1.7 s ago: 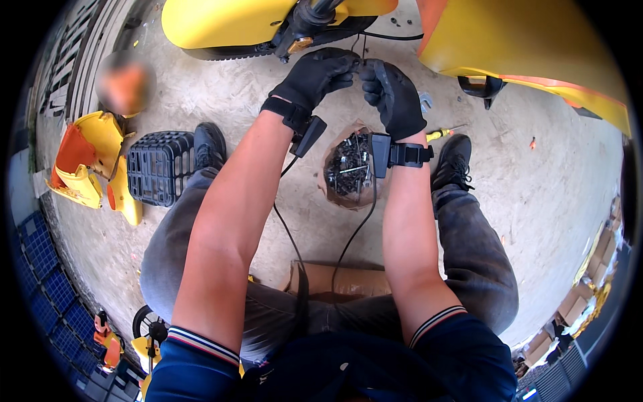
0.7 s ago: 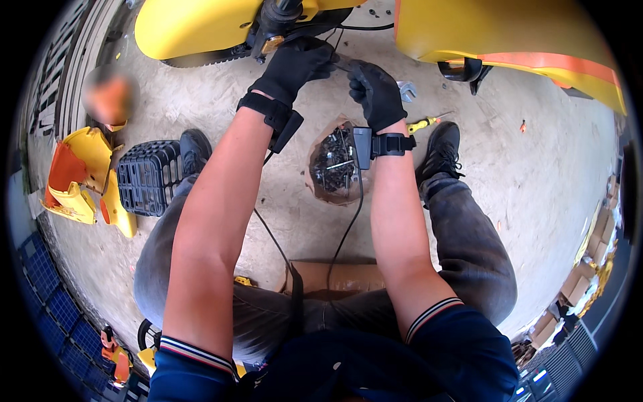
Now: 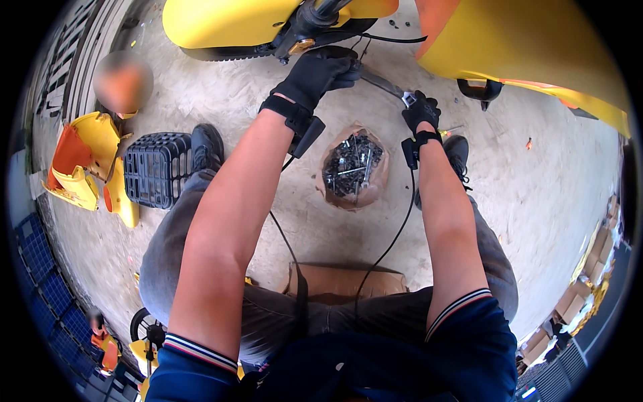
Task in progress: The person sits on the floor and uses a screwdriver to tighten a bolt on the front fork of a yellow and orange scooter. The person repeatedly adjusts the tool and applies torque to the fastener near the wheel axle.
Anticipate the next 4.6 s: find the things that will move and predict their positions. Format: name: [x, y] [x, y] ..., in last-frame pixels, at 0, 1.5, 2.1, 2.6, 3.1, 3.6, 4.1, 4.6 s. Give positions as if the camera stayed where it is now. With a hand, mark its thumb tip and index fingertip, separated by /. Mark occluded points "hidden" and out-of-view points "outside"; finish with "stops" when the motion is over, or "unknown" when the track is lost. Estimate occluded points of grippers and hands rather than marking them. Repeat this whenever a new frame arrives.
silver adjustable wrench: [385, 85] [389, 77] [376, 86] [370, 86] [363, 85] [351, 83] stops
left hand: [349, 60]/[354, 56] [358, 59]/[362, 57] [357, 63]/[357, 54] [360, 67]/[362, 58] [354, 61]/[362, 57] [350, 73]/[353, 70] [288, 84]/[290, 85] [173, 91]/[197, 65]
right hand: [406, 113]/[416, 93] [418, 92]/[414, 94] [387, 108]/[385, 111] [378, 67]/[367, 67] [374, 67]/[368, 69] [371, 75]/[364, 74] [352, 62]/[347, 65] [367, 109]/[367, 112]

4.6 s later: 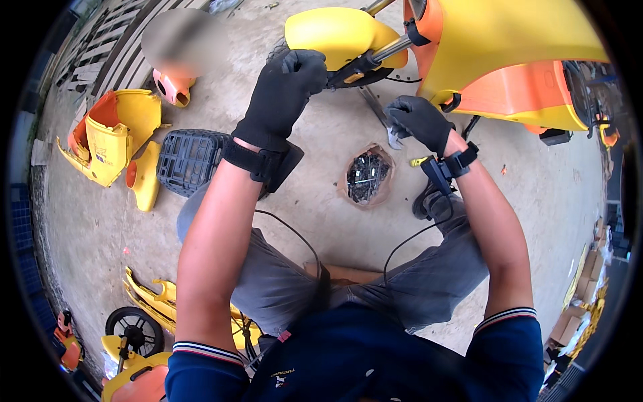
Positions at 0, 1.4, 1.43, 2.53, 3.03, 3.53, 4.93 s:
left hand: [315, 65]/[322, 61] [329, 55]/[338, 54] [329, 56]/[337, 55] [331, 70]/[341, 43] [357, 62]/[360, 62] [328, 114]/[361, 65] [360, 72]/[363, 66]
right hand: [390, 113]/[388, 117] [351, 179]/[361, 163] [352, 180]/[359, 167] [379, 171]/[377, 171] [369, 174]/[368, 173] [365, 172]/[366, 180] [365, 180]/[364, 179]

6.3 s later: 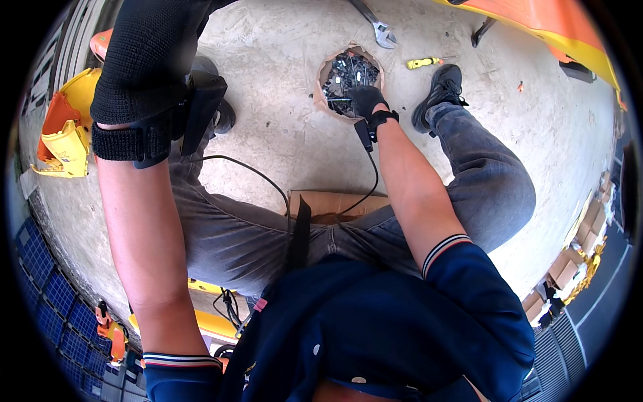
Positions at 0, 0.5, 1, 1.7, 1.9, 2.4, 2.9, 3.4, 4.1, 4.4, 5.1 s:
small silver bolt: hidden hidden hidden hidden hidden hidden [340, 28] [368, 26] [370, 55] [381, 57] [360, 13]
left hand: outside outside outside [262, 29]/outside [248, 22]/outside outside outside [354, 29]/[359, 21] [348, 57]/[355, 55] [360, 58]/[367, 52] outside
right hand: [348, 98]/[347, 95] [336, 107]/[338, 105] [333, 94]/[331, 89] [334, 94]/[337, 83] [335, 92]/[337, 84] [341, 94]/[342, 93] [357, 19]/[351, 17] [394, 28]/[381, 14] [395, 67]/[383, 52] [401, 65]/[388, 49] [396, 55]/[390, 29]

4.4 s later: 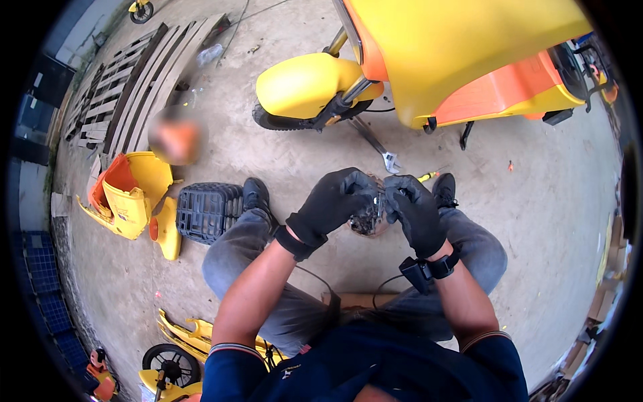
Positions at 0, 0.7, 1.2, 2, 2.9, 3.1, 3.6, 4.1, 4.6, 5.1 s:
small dark metal socket: hidden [387, 184] [382, 178] [390, 177] [385, 186] [378, 188] [378, 191] [374, 187] [368, 155] [364, 132]
small silver bolt: [381, 191] [367, 168] [372, 171] [382, 173] [377, 180] [374, 183] [371, 184] [367, 179] [364, 145] [360, 121]
left hand: [369, 194]/[373, 189] [351, 161]/[362, 159] [360, 164]/[368, 163] [373, 171]/[376, 171] [369, 176]/[373, 174] [367, 176]/[371, 174] [363, 174]/[367, 172] [361, 174]/[366, 172] [367, 183]/[369, 170] [364, 175]/[363, 160]
right hand: [393, 194]/[386, 184] [386, 191]/[383, 175] [391, 188]/[383, 175] [401, 184]/[390, 177] [391, 192]/[384, 190] [383, 198]/[378, 189] [380, 206]/[377, 190] [385, 198]/[376, 190] [383, 190]/[372, 187] [362, 133]/[355, 137]

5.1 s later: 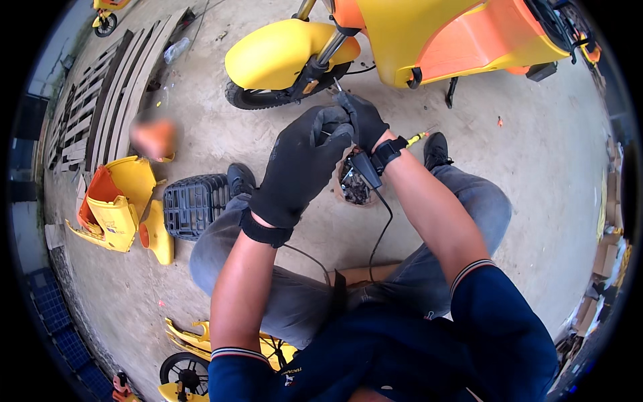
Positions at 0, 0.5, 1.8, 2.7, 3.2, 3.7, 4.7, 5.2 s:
small dark metal socket: [343, 96] [324, 87] [334, 95] [329, 97] [326, 99] [328, 93] [339, 91] [333, 92]
small silver bolt: [338, 85] [322, 79] [330, 88] [326, 88] [324, 88] [325, 83] [335, 83] [329, 84]
left hand: [349, 133]/[346, 119] [360, 149]/[358, 140] [354, 147]/[354, 135] [375, 141]/[375, 129] [373, 141]/[374, 126] [374, 143]/[375, 129] [383, 141]/[376, 130] [382, 152]/[379, 134]
right hand: [341, 97]/[334, 102] [327, 85]/[318, 94] [331, 80]/[327, 94] [329, 82]/[320, 91] [330, 89]/[318, 94] [329, 100]/[324, 99] [335, 98]/[337, 95] [340, 93]/[330, 92]

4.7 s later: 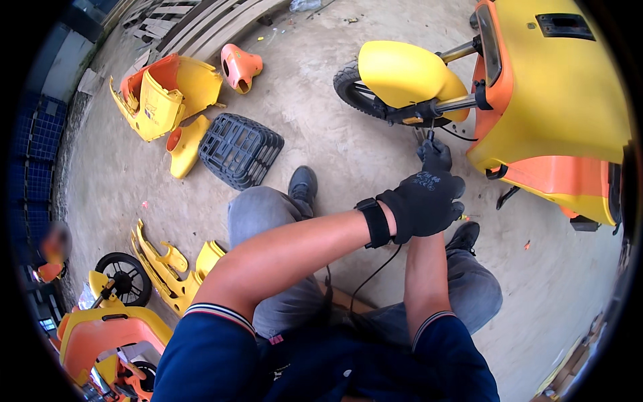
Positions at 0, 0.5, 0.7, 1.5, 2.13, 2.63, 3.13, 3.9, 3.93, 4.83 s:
left hand: [453, 207]/[453, 195] [446, 214]/[453, 199] [445, 214]/[453, 199] [440, 219]/[448, 198] stops

